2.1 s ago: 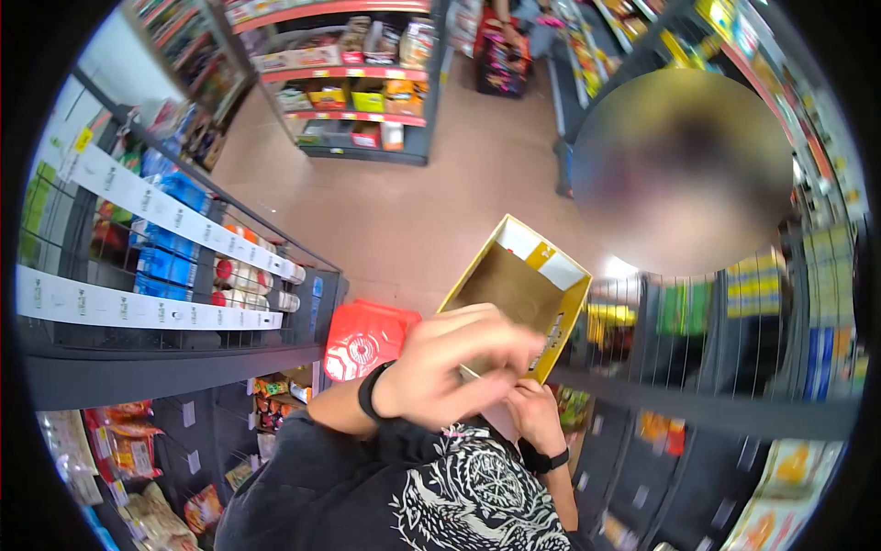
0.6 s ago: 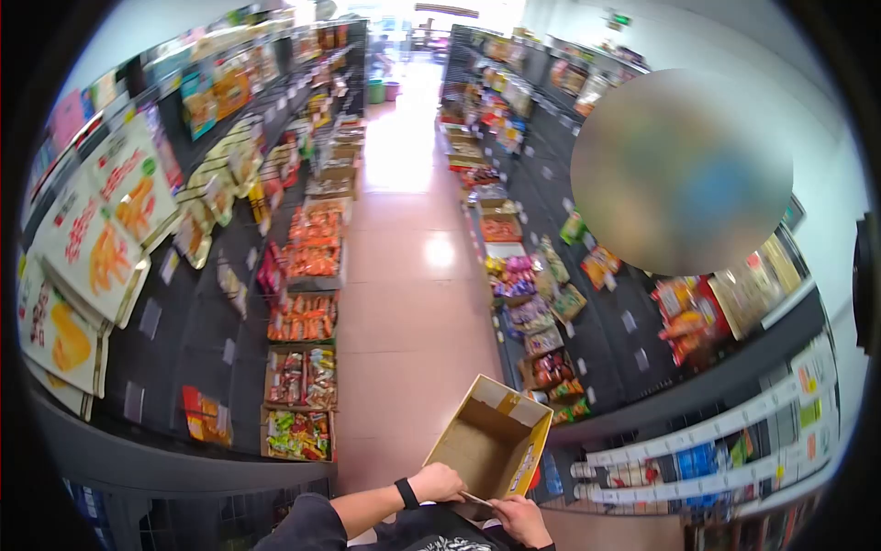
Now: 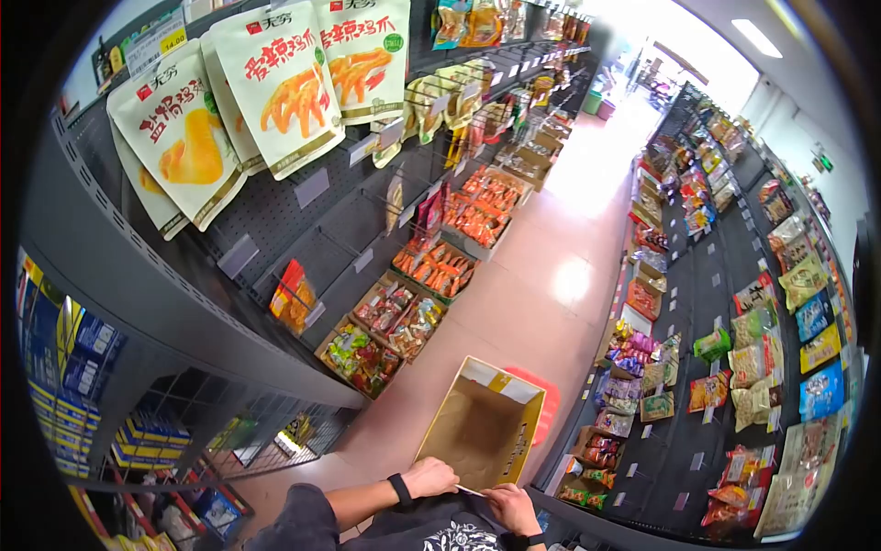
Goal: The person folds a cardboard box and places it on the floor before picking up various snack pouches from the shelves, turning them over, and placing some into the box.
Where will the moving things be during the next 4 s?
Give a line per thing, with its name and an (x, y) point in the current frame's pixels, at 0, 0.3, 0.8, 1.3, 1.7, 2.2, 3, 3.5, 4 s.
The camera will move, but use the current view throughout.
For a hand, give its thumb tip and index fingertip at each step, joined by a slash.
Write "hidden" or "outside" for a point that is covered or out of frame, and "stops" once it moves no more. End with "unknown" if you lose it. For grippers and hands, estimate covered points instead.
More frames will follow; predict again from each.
yellow cardboard box: (480, 427) (499, 402) (529, 329) (520, 289) (518, 260) (533, 232) (580, 209) (564, 204) (547, 210)
left hand: (455, 492)/(444, 483) (485, 463)/(475, 456) (523, 392)/(516, 393) (511, 334)/(507, 334) (513, 307)/(509, 309) (536, 276)/(535, 275) (578, 242)/(576, 244) (561, 212)/(557, 211) (482, 147)/(478, 146)
right hand: (488, 502)/(483, 492) (516, 468)/(513, 459) (549, 399)/(542, 394) (538, 348)/(531, 345) (541, 318)/(533, 316) (558, 280)/(554, 283) (595, 253)/(589, 253) (574, 238)/(573, 238) (554, 241)/(552, 239)

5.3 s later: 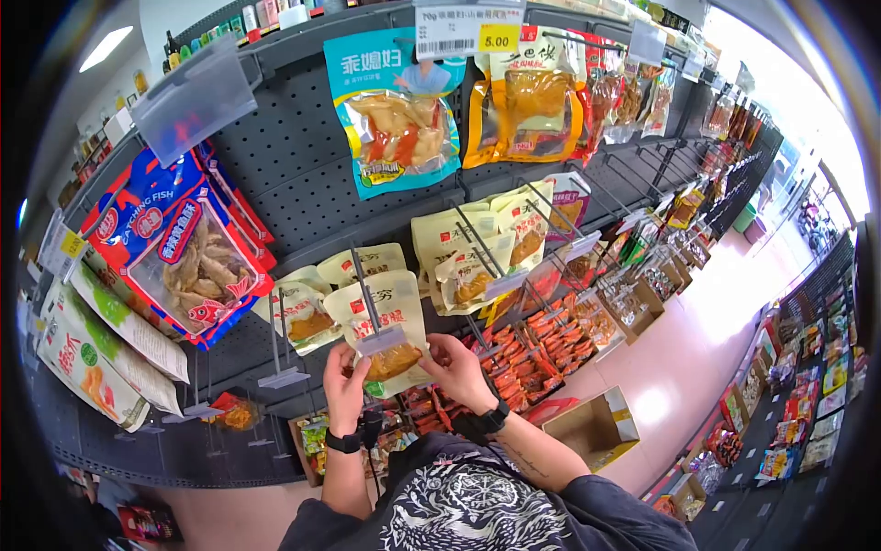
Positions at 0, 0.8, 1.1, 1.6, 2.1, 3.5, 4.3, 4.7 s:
cream chicken snack pouch: (383, 332) (415, 387) (529, 446) (598, 423) (569, 431) (569, 431) (569, 431) hidden
cream chicken snack pouch: (365, 264) (365, 264) (365, 264) (365, 264) (365, 264) (420, 385) (586, 437) hidden
left hand: (367, 360)/(356, 342) (413, 409)/(407, 393) (524, 455)/(523, 439) (551, 452)/(551, 447) (493, 447)/(494, 440) (400, 416)/(398, 401) (659, 546)/(656, 532) outside
right hand: (424, 359)/(431, 335) (483, 413)/(483, 400) (568, 448)/(561, 430) (612, 426)/(612, 425) (573, 441)/(572, 436) (435, 413)/(437, 393) (593, 446)/(597, 444) (501, 428)/(492, 415)

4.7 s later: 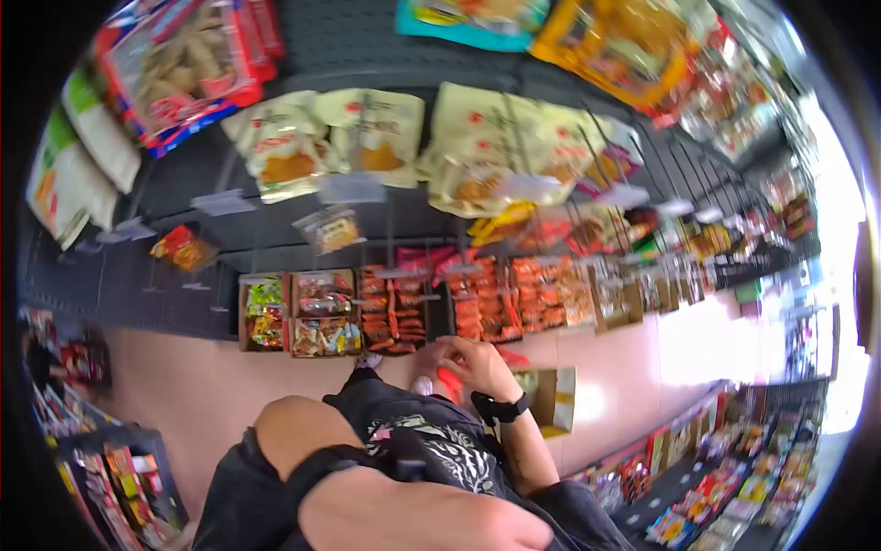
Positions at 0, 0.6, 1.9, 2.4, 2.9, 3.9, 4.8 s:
cream chicken snack pouch: (374, 136) (368, 137) (520, 349) (551, 388) (539, 385) (483, 369) hidden
cream chicken snack pouch: hidden hidden (375, 139) (375, 139) (375, 139) (362, 188) (529, 349)
left hand: outside (279, 316)/(290, 309) (401, 339)/(408, 341) (433, 372)/(440, 372) (356, 271)/(362, 267) (326, 244)/(340, 214) (450, 366)/(464, 343)
right hand: (449, 358)/(445, 338) (389, 160)/(431, 134) (524, 375)/(525, 364) (549, 415)/(552, 398) (422, 269)/(433, 236) (379, 252)/(386, 235) (549, 383)/(551, 369)

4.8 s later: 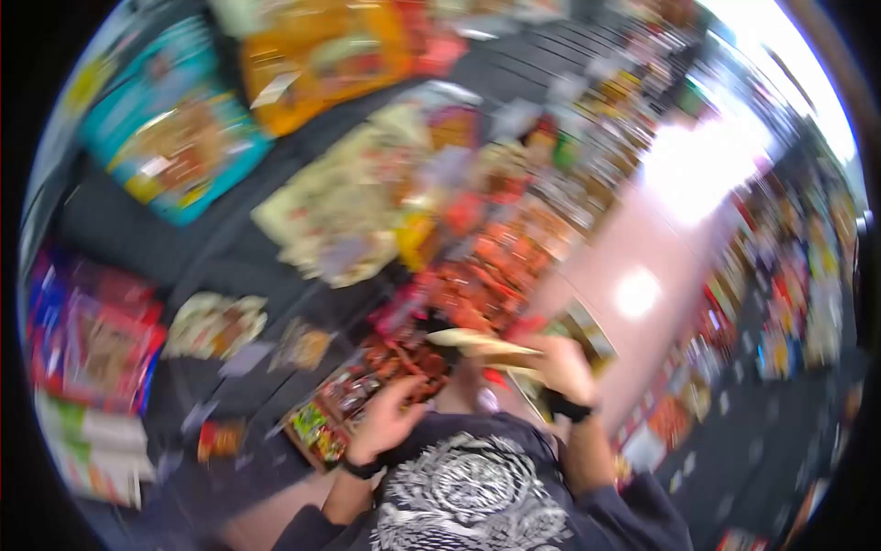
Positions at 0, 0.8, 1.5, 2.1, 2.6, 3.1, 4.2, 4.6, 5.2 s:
cream chicken snack pouch: (482, 346) hidden hidden hidden (543, 362) (543, 362) hidden hidden hidden
cream chicken snack pouch: (216, 326) (216, 326) (239, 349) (284, 400) (275, 409) (277, 421) (546, 358) stops
cream chicken snack pouch: hidden hidden hidden (206, 335) (206, 335) (206, 335) (206, 335) (206, 335) (217, 393)
left hand: (426, 407)/(425, 381) (243, 403)/(229, 398) (216, 392)/(218, 392) (240, 459)/(241, 459) (256, 469)/(253, 463) (274, 482)/(268, 475) (330, 419)/(325, 411) (239, 383)/(225, 378) (231, 425)/(230, 424)
right hand: (524, 358)/(519, 344) (384, 371)/(372, 360) (260, 370)/(254, 331) (283, 440)/(271, 411) (295, 449)/(286, 425) (320, 463)/(310, 440) (475, 382)/(471, 370) (288, 362)/(279, 331) (257, 410)/(257, 392)

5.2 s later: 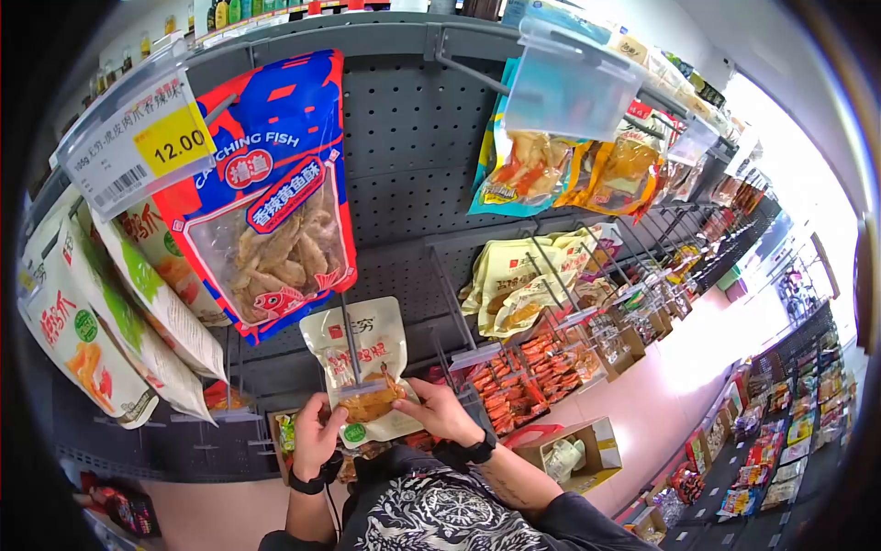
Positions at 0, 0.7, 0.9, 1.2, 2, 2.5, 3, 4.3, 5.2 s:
yellow cardboard box: (571, 460) (571, 460) (571, 460) (571, 460) (576, 461) (582, 454) (600, 440) (631, 423) (630, 425)
cream chicken snack pouch: (362, 369) (472, 450) (540, 461) (595, 473) (576, 456) stops
cream chicken snack pouch: (518, 310) (518, 310) (518, 310) (518, 310) (518, 310) (513, 305) (498, 304) (456, 295) (503, 320)
left hand: (345, 406)/(340, 405) (453, 489)/(449, 476) (517, 496)/(513, 484) (553, 504)/(551, 492) (515, 383)/(507, 370) (513, 324)/(497, 307) (509, 337)/(491, 320) (541, 449)/(535, 449) (505, 345)/(502, 346)
right hand: (396, 405)/(398, 388) (504, 475)/(500, 452) (557, 479)/(551, 460) (597, 483)/(595, 477) (566, 492)/(565, 491) (561, 491)/(560, 491) (589, 479)/(590, 478) (620, 466)/(619, 461) (548, 342)/(547, 324)

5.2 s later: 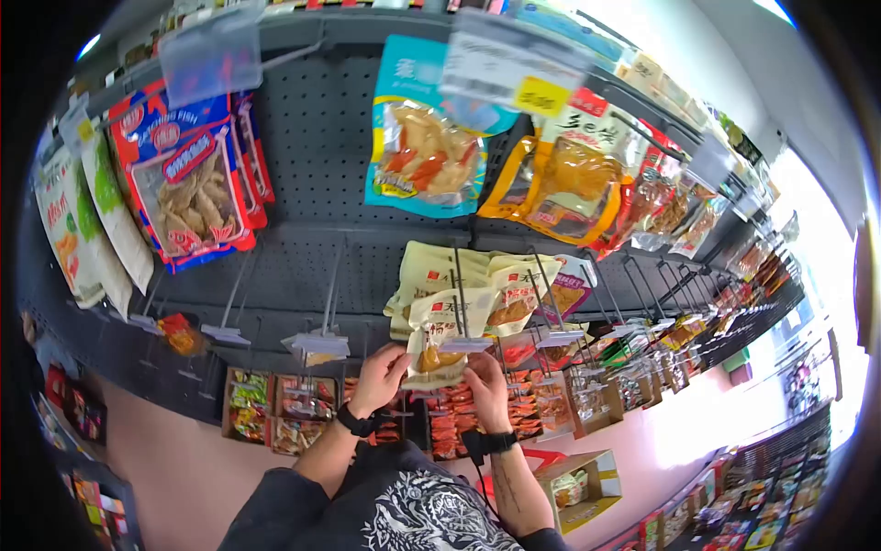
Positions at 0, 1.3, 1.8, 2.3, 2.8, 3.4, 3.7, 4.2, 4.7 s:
cream chicken snack pouch: (443, 337) (585, 494) (570, 488) (570, 488) (570, 488) (570, 488) (570, 488) hidden hidden
cream chicken snack pouch: (438, 273) (438, 273) (438, 273) (438, 273) (448, 304) (449, 386) (498, 441) (597, 490) (590, 483)
left hand: (405, 356)/(405, 357) (567, 490)/(571, 486) (500, 441)/(500, 434) (407, 350)/(392, 328) (440, 332)/(434, 312) (430, 408)/(429, 384) (489, 454)/(487, 439) (557, 513)/(557, 506) (526, 452)/(523, 444)
right hand: (467, 371)/(475, 352) (608, 501)/(616, 500) (559, 474)/(557, 467) (470, 455)/(467, 442) (482, 470)/(483, 461) (482, 466)/(479, 456) (531, 473)/(521, 461) (602, 499)/(602, 494) (561, 486)/(557, 481)

